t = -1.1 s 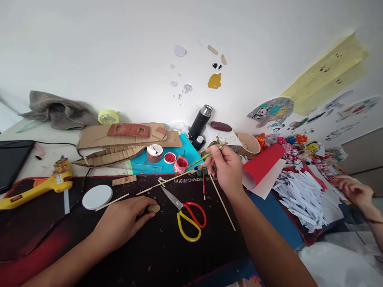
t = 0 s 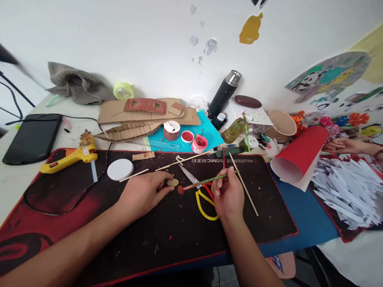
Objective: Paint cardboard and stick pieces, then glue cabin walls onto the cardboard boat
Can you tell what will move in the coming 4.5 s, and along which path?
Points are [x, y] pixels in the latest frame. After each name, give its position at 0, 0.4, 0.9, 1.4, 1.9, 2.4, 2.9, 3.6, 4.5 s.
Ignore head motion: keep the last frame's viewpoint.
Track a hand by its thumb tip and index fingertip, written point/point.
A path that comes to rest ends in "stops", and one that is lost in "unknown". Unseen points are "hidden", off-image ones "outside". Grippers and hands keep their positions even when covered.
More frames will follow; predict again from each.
green-handled paintbrush: [208, 180] [215, 172] [234, 137] [217, 134] [217, 136] [224, 135] [218, 163] [201, 175] [207, 175]
right hand: [232, 164]/[222, 175] [237, 155]/[225, 168] [256, 124]/[237, 136] [212, 129]/[210, 140] [214, 130]/[208, 138] [230, 126]/[220, 137] [232, 148]/[221, 161] [209, 164]/[200, 175] [215, 164]/[205, 175]

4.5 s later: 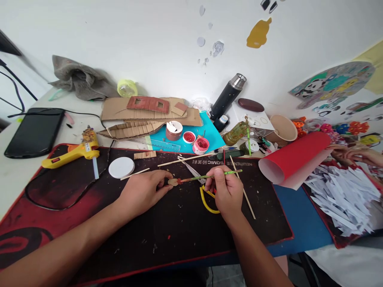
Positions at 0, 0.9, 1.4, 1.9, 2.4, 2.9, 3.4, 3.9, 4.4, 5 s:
green-handled paintbrush: [208, 177] [207, 177] [208, 178] [212, 179] [210, 180] [213, 182] [218, 185] [210, 186] stops
left hand: [169, 184]/[170, 180] [169, 184]/[170, 180] [169, 184]/[171, 180] [169, 184]/[170, 181] [171, 189]/[171, 186] [171, 185]/[177, 177] [173, 186]/[180, 184] [174, 186]/[175, 185] stops
right hand: [216, 167]/[206, 177] [213, 168]/[204, 178] [213, 169]/[204, 180] [218, 170]/[209, 179] [218, 171]/[207, 180] [223, 173]/[211, 183] [229, 176]/[215, 184] [215, 178]/[203, 187] stops

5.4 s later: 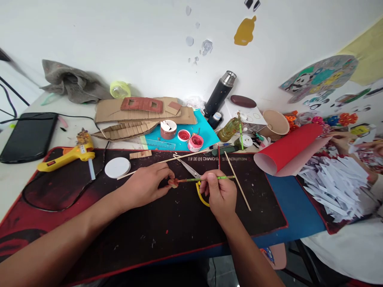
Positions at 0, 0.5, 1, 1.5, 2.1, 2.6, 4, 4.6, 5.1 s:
right hand: [210, 173]/[200, 181] [208, 174]/[199, 183] [209, 174]/[199, 183] [212, 176]/[202, 184] [211, 177]/[200, 186] [212, 176]/[201, 184] [213, 173]/[203, 183] [218, 175]/[206, 184] [217, 177]/[206, 185]

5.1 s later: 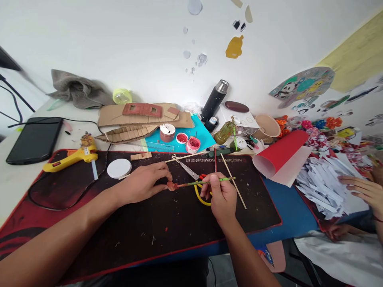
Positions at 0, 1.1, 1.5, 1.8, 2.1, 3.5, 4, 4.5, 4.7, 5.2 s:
right hand: [213, 174]/[203, 183] [210, 175]/[199, 185] [205, 177]/[196, 187] [206, 177]/[196, 189] [206, 178]/[196, 189] [202, 176]/[193, 185] [202, 177]/[192, 187] [204, 177]/[195, 187] [211, 175]/[201, 184] [212, 174]/[201, 184]

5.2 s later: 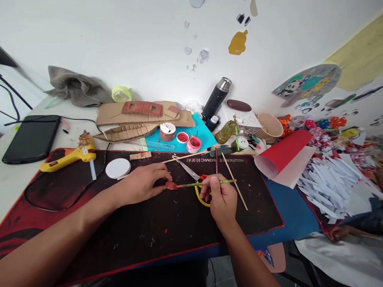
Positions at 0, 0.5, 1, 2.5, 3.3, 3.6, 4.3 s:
left hand: [166, 184]/[170, 183] [166, 184]/[170, 184] [166, 184]/[170, 183] [161, 185]/[163, 184] [161, 185]/[168, 192] [162, 186]/[169, 188] [164, 186]/[168, 188]
right hand: [213, 175]/[201, 185] [212, 174]/[200, 184] [208, 174]/[198, 182] [208, 171]/[197, 180] [218, 175]/[206, 183] [211, 178]/[200, 186] [205, 175]/[195, 183]

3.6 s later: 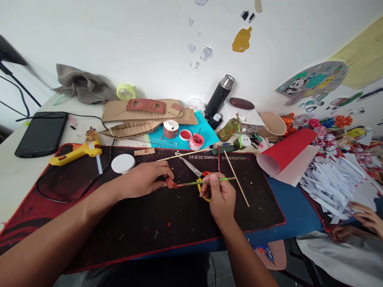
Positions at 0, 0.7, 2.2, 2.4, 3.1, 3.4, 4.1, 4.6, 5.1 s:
left hand: [165, 181]/[172, 184] [167, 181]/[171, 183] [168, 181]/[171, 179] [169, 181]/[171, 181] [168, 181]/[170, 181] [169, 182]/[170, 181] [168, 182]/[171, 181] [168, 182]/[170, 181] [167, 179]/[173, 176]

